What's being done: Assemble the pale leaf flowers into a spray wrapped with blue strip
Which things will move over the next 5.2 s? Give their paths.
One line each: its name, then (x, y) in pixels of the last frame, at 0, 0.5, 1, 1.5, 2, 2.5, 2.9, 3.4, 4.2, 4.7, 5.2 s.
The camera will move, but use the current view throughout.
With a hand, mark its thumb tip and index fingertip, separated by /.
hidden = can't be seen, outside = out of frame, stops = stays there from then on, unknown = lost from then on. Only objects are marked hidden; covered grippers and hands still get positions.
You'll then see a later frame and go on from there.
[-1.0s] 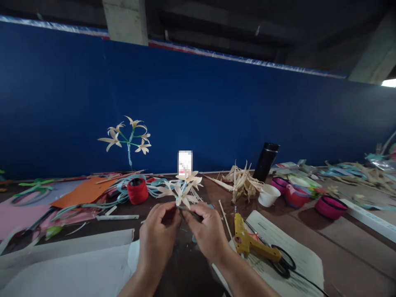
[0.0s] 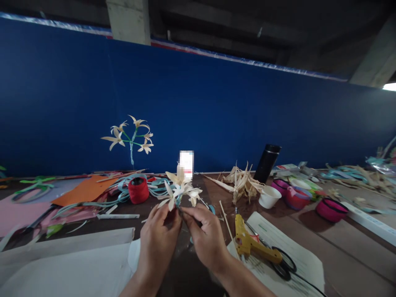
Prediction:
pale leaf flower spray: (178, 190) (183, 190) (189, 192) (187, 190) (185, 187) (187, 190) (190, 192) (197, 192) (196, 187) (193, 185) (194, 184)
light blue wrapping strip: (191, 240) (195, 241) (196, 243) (200, 239) (201, 238) (201, 237) (194, 234) (200, 236) (203, 233) (198, 229) (192, 233)
left hand: (176, 211)/(176, 207) (177, 209)/(178, 204) (183, 209)/(183, 207) (187, 206)/(185, 208) (186, 206)/(185, 208) (187, 206)/(186, 208) (188, 206)/(186, 209) (189, 214)/(190, 210) (193, 209)/(194, 208) (191, 210)/(191, 212) (188, 210)/(187, 211)
right hand: (186, 214)/(177, 208) (187, 210)/(180, 206) (190, 210)/(183, 215) (195, 205)/(190, 205) (194, 206)/(189, 205) (197, 209)/(189, 206) (195, 209)/(187, 203) (192, 204)/(187, 210) (196, 202)/(192, 206) (195, 205)/(189, 203) (194, 205)/(189, 205)

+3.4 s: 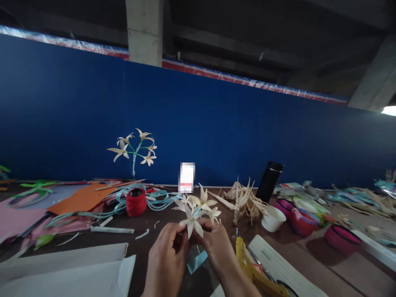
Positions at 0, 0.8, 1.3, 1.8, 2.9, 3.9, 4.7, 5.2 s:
pale leaf flower spray: (196, 210) (196, 204) (193, 202) (193, 201) (198, 206) (200, 211) (210, 207) (204, 210)
light blue wrapping strip: (197, 262) (201, 258) (196, 253) (189, 257) (195, 259) (195, 253) (206, 237) (197, 247)
left hand: (187, 234)/(188, 229) (192, 229)/(192, 227) (190, 230)/(190, 232) (186, 230)/(185, 230) (189, 227)/(189, 223) (189, 233)/(188, 234) (195, 238)/(194, 236) (190, 232)/(190, 241)
right hand: (191, 224)/(185, 230) (195, 221)/(191, 226) (193, 225)/(188, 222) (192, 224)/(187, 224) (197, 220)/(195, 223) (190, 225)/(190, 227) (204, 218)/(199, 214) (198, 223)/(192, 226)

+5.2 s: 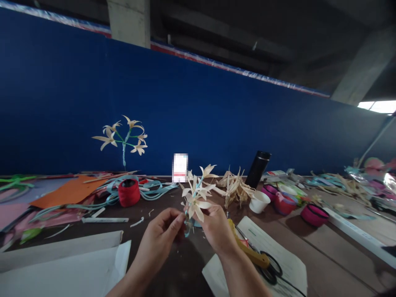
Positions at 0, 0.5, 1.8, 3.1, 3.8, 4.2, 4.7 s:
pale leaf flower spray: (197, 195) (192, 194) (187, 197) (179, 195) (191, 195) (189, 194) (185, 193)
light blue wrapping strip: (191, 228) (192, 237) (192, 238) (208, 214) (188, 239) (185, 239) (179, 244)
left hand: (184, 215)/(184, 223) (183, 222)/(183, 224) (184, 218)/(183, 220) (175, 219)/(176, 215) (183, 217)/(182, 219) (181, 217)/(180, 219) (180, 220)/(177, 221)

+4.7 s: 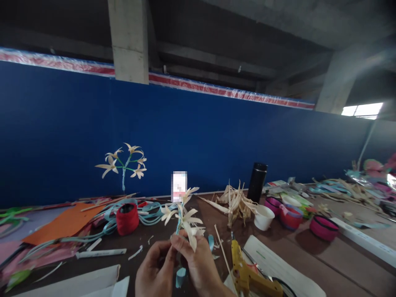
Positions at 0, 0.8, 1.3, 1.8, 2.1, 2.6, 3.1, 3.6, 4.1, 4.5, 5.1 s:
pale leaf flower spray: (184, 215) (191, 215) (187, 215) (186, 214) (185, 215) (191, 213) (183, 217) (172, 213) (169, 210) (170, 209) (166, 223)
light blue wrapping strip: (180, 276) (186, 273) (190, 278) (184, 278) (182, 280) (191, 282) (192, 285) (190, 279) (187, 264) (187, 271) (180, 241)
left hand: (180, 247)/(177, 249) (183, 244)/(182, 239) (177, 243)/(175, 243) (175, 244)/(174, 245) (175, 245)/(175, 247) (173, 237)/(176, 229) (176, 245)/(178, 246) (173, 238)/(169, 243) (173, 236)/(170, 238) (171, 238)/(169, 232) (170, 241)/(171, 241)
right hand: (174, 238)/(178, 244) (181, 234)/(180, 236) (178, 237)/(175, 236) (178, 237)/(177, 237) (174, 238)/(178, 241) (182, 238)/(183, 237) (177, 249)/(183, 250) (178, 243)/(178, 246) (185, 239)/(181, 240) (181, 240)/(177, 243) (183, 240)/(181, 245)

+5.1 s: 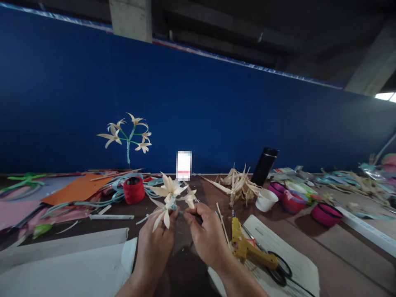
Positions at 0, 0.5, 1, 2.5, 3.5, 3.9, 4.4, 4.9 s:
pale leaf flower spray: (171, 196) (171, 199) (168, 191) (175, 185) (177, 187) (182, 189) stops
light blue wrapping strip: (184, 214) (182, 214) (181, 214) (192, 216) (184, 212) (182, 213) stops
left hand: (175, 212)/(176, 212) (174, 213)/(176, 213) (178, 210)/(173, 214) (183, 212)/(185, 204) (177, 212)/(180, 207) (174, 211)/(177, 210) stops

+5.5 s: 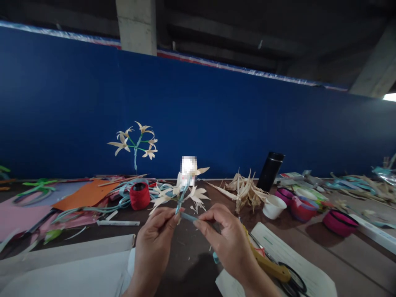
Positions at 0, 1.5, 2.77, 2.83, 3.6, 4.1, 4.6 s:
pale leaf flower spray: (182, 191) (169, 197) (178, 203) (180, 202) (178, 199) (159, 211) (180, 194)
light blue wrapping strip: (189, 218) (190, 223) (190, 224) (189, 224) (212, 252) stops
left hand: (180, 215)/(181, 210) (184, 215)/(178, 220) (184, 217)/(177, 224) (185, 218)/(177, 225) (191, 222)/(187, 218) (187, 220)/(186, 220) (189, 222)/(181, 229)

